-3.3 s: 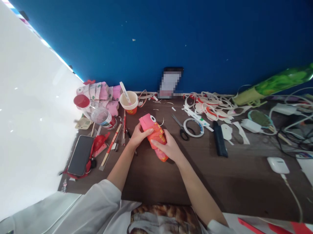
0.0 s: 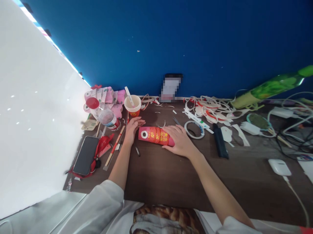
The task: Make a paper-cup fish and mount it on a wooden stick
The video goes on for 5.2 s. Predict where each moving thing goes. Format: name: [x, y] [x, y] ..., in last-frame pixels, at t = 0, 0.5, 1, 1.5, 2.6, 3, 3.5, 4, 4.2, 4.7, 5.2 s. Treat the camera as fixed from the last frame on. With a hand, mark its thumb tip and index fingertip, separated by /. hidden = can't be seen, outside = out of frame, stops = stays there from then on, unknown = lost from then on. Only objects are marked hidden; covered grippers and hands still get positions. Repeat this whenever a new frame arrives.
pink and red paper-cup fish: [156, 136] [159, 136] [159, 136] [160, 136] [163, 139] [161, 137] [162, 138] [159, 140] stops
black and yellow utility knife: [220, 141] [220, 141] [220, 141] [220, 141] [220, 141] [220, 139] [195, 143] [174, 138] [175, 138] [174, 137] [173, 135]
left hand: [138, 122]/[140, 118] [139, 123]/[141, 119] [134, 122]/[136, 122] [148, 133]/[143, 125] [152, 145]/[150, 133] [150, 143]/[148, 130] [150, 143]/[149, 131] stops
right hand: [162, 145]/[161, 128] [190, 137]/[189, 129] [193, 140]/[189, 137] [180, 142]/[180, 138] [195, 141]/[194, 139] [214, 143]/[220, 139] [195, 148]/[194, 138] [177, 141]/[169, 132] [177, 140]/[171, 132] [176, 138]/[172, 132] [175, 137]/[169, 132]

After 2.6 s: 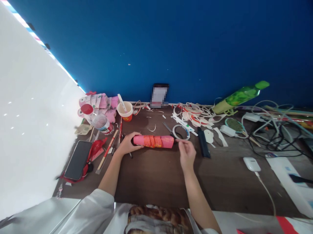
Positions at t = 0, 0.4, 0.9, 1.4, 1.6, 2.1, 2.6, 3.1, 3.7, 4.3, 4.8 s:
pink and red paper-cup fish: [153, 141] [151, 139] [151, 140] [149, 142] [149, 142] [149, 142] [149, 142] [148, 141] [152, 134] [148, 135] [148, 135]
black and yellow utility knife: [203, 142] [203, 140] [180, 144] [161, 140] [161, 139] [160, 138] [159, 137] [158, 135] [176, 124] [167, 136] [168, 137]
left hand: [143, 147]/[142, 136] [141, 145]/[139, 134] [141, 145]/[140, 134] [140, 145]/[141, 135] [140, 145]/[141, 135] [141, 145]/[141, 135] [140, 145]/[141, 136] [141, 145]/[134, 133] [140, 141]/[137, 137] [136, 133]/[134, 136] [139, 136]/[138, 134]
right hand: [180, 142]/[180, 140] [198, 144]/[203, 140] [179, 148]/[179, 139] [164, 143]/[157, 135] [164, 142]/[159, 135] [162, 139]/[159, 134] [161, 139]/[156, 134] [160, 136]/[157, 131] [176, 126]/[176, 127] [168, 139]/[169, 136] [169, 141]/[170, 138]

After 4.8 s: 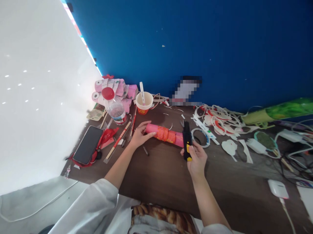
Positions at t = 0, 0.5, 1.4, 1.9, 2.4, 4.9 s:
black and yellow utility knife: [187, 141] [187, 142] [194, 140] [174, 135] [169, 133] [169, 134]
right hand: [189, 146]/[189, 142] [188, 147]/[189, 143] [193, 146]/[197, 139] [182, 138]/[179, 131] [181, 136]/[177, 130] [190, 138]/[180, 134]

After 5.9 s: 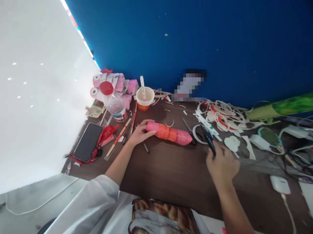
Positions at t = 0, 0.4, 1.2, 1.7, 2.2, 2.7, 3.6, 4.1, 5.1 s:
black and yellow utility knife: [209, 140] [223, 148] stops
left hand: [156, 132]/[156, 130] [155, 132]/[155, 131] [156, 133]/[153, 135] [160, 138]/[154, 135] [161, 140]/[155, 135] [160, 140]/[154, 134] [159, 137]/[153, 134] [158, 137]/[153, 134] [161, 138]/[154, 135]
right hand: [211, 149]/[215, 142] [197, 149]/[197, 144] [177, 143]/[178, 139] [178, 140]/[180, 137] [180, 139]/[182, 136] [177, 139]/[180, 135] [178, 138]/[177, 134] [181, 141]/[178, 136] [177, 148]/[189, 135]

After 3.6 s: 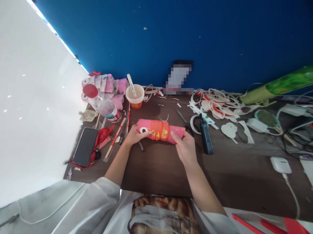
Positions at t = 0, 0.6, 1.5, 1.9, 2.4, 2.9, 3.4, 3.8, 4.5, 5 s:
pink and red paper-cup fish: [160, 131] [160, 131] [162, 132] [164, 135] [164, 133] [163, 131] [162, 131] [164, 132] [167, 132] [169, 134]
left hand: [153, 133]/[148, 131] [152, 133]/[148, 131] [155, 134]/[149, 131] [159, 136]/[155, 136] [158, 138]/[155, 136] [157, 136]/[154, 134] [154, 132]/[150, 127] [155, 135]/[150, 121] [152, 131]/[145, 120] [157, 140]/[153, 121]
right hand: [171, 132]/[171, 128] [175, 134]/[172, 130] [171, 141]/[182, 127] [162, 140]/[161, 124] [162, 136]/[162, 124] [160, 136]/[161, 119] [181, 135]/[179, 131] [173, 137]/[174, 129] [175, 136]/[180, 129] [173, 138]/[178, 130]

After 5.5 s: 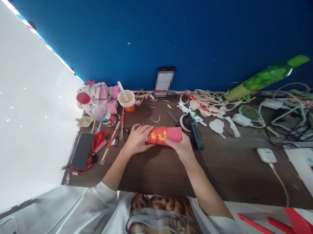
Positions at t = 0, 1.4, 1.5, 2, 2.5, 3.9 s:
left hand: [155, 145]/[155, 127] [162, 144]/[161, 128] [161, 144]/[161, 129] [160, 144]/[164, 133] [158, 143]/[162, 132] [148, 148]/[146, 121]
right hand: [163, 137]/[167, 131] [168, 139]/[170, 133] [168, 140]/[171, 133] [169, 141]/[170, 136] [169, 142]/[169, 138] [179, 137]/[177, 136]

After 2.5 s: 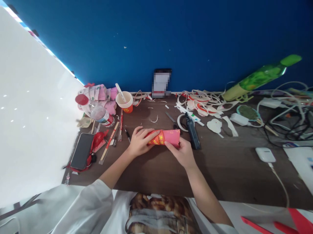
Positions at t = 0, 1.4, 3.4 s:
pink and red paper-cup fish: [157, 137] [154, 136] [153, 131]
left hand: [155, 142]/[158, 132] [145, 147]/[143, 121] [139, 139]/[136, 121]
right hand: [164, 141]/[164, 137] [175, 136]/[174, 135] [169, 130]/[168, 126]

